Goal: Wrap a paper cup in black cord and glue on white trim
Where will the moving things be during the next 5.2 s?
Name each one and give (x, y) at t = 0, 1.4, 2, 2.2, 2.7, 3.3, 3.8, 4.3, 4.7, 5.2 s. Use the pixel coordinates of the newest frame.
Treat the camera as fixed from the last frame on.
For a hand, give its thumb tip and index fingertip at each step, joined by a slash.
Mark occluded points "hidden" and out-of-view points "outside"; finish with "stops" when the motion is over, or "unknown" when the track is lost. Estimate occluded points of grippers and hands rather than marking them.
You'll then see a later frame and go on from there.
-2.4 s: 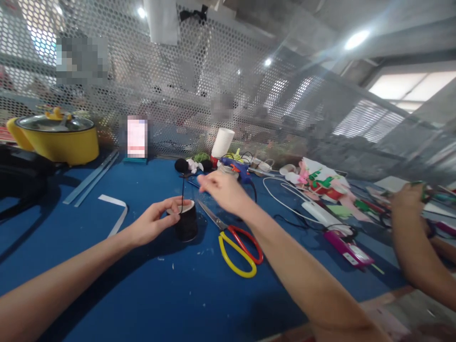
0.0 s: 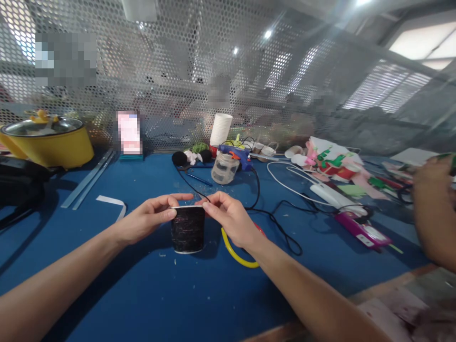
paper cup wrapped in black cord: (187, 229) (183, 230) (184, 217) stops
blue hot glue gun: (237, 155) (237, 155) (237, 155) (236, 156) (244, 141) (221, 200) (216, 208) (220, 204) stops
black cord: (194, 191) (184, 196) (173, 182) stops
left hand: (181, 210)/(176, 217) (186, 216)/(185, 219) (184, 208)/(177, 213) (184, 209)/(178, 214) (184, 209)/(175, 215) (177, 201)/(171, 209) stops
right hand: (203, 203)/(206, 207) (193, 210)/(193, 216) (251, 150)/(256, 155) (237, 153)/(240, 162) (237, 153)/(238, 153) (211, 214)/(212, 216) (207, 222)/(208, 221) (210, 219)/(212, 221) stops

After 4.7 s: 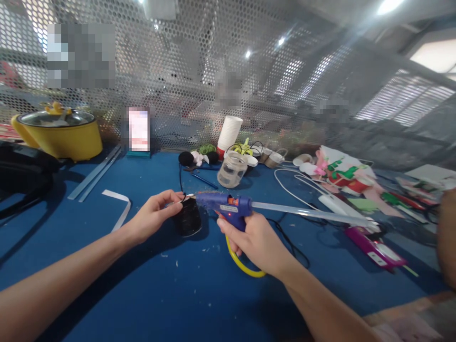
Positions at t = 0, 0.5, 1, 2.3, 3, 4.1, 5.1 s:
right hand: (217, 221)/(219, 225) (217, 220)/(221, 227) (215, 224)/(218, 230) (222, 213)/(232, 230) (217, 219)/(224, 233) (222, 212)/(231, 230) (220, 213)/(232, 233)

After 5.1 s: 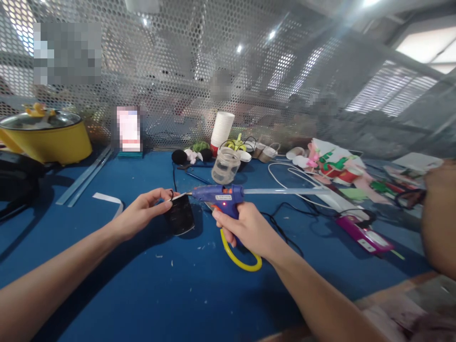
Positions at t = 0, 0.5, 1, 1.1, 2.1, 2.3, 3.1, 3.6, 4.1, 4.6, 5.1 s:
blue hot glue gun: (222, 197) (223, 197) (220, 202) (219, 203) (222, 195) (221, 194) (234, 154) stops
black cord: (174, 180) (174, 180) (174, 180) (173, 181) (173, 180) (173, 180) (169, 183) (168, 184) (183, 196) (197, 188) (192, 190)
left hand: (175, 201)/(168, 207) (176, 201)/(169, 207) (176, 201)/(168, 208) (176, 201)/(169, 208) (175, 201)/(169, 207) (175, 201)/(169, 207) (175, 203)/(167, 210) (177, 206)/(170, 212) (178, 209)/(172, 213) (179, 207)/(181, 208) (178, 207)/(180, 208)
right hand: (212, 211)/(224, 230) (213, 212)/(225, 230) (210, 217)/(216, 228) (208, 219)/(212, 225) (213, 209)/(220, 223) (213, 207)/(218, 221) (226, 146)/(231, 153) (225, 154)/(225, 168) (184, 189)/(186, 192) (201, 195)/(203, 197) (197, 194)/(198, 198)

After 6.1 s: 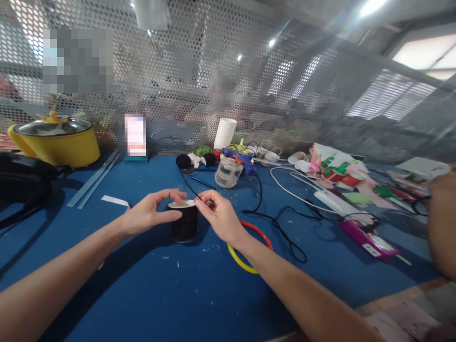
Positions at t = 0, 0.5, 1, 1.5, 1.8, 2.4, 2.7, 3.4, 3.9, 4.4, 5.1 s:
paper cup wrapped in black cord: (184, 221) (179, 226) (178, 227) (184, 221) (183, 222) (187, 210) stops
blue hot glue gun: (240, 159) (240, 159) (240, 159) (240, 159) (239, 160) (247, 166) (229, 204) (218, 214) (219, 213) (220, 211) (223, 210)
black cord: (192, 191) (190, 195) (187, 194) (180, 185) stops
left hand: (182, 214)/(181, 207) (188, 217)/(178, 220) (185, 213)/(182, 215) (186, 207)/(179, 211) (186, 209)/(178, 212) (181, 202)/(177, 206) stops
right hand: (197, 201)/(200, 205) (193, 207)/(196, 210) (190, 208)/(194, 212) (243, 162)/(244, 166) (243, 155)/(245, 166) (234, 179)/(229, 179) (215, 214)/(220, 227) (208, 226)/(218, 246) (210, 224)/(216, 240) (210, 222)/(216, 239) (213, 221)/(220, 235)

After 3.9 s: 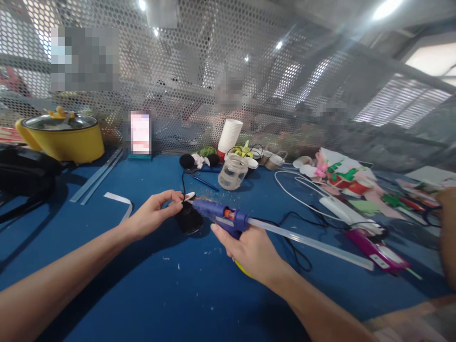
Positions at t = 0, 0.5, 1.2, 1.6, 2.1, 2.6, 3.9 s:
blue hot glue gun: (224, 216) (225, 214) (228, 213) (230, 206) (230, 206) (229, 209) (233, 206)
right hand: (213, 226)/(219, 243) (214, 224)/(219, 242) (216, 223)/(223, 237) (219, 215)/(225, 229) (217, 215)/(222, 228) (218, 218)/(221, 229) (219, 215)/(227, 232)

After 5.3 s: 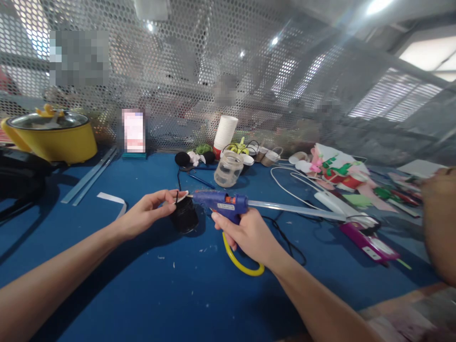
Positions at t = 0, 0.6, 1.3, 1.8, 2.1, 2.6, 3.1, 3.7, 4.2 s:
paper cup wrapped in black cord: (184, 214) (184, 214) (183, 214) (185, 217) (184, 217) (186, 225) (187, 229) (186, 230) (183, 231)
blue hot glue gun: (224, 203) (240, 183) (241, 159) stops
black cord: (178, 182) (177, 182) (175, 183) (179, 191) (183, 199) (197, 186) (194, 191) (191, 193) (190, 192)
left hand: (179, 204)/(173, 211) (179, 204)/(173, 210) (179, 204)/(172, 211) (182, 209)/(173, 217) (182, 210)/(174, 217) (182, 209)/(175, 217) (182, 212)/(177, 218) (183, 219)/(179, 217) (190, 221)/(186, 223)
right hand: (213, 214)/(221, 228) (230, 191)/(236, 198) (243, 152)/(246, 166) (174, 180)/(185, 201) (177, 185)/(178, 194) (201, 197)/(208, 205) (200, 203)/(208, 211) (197, 203)/(200, 208) (195, 207)/(198, 213)

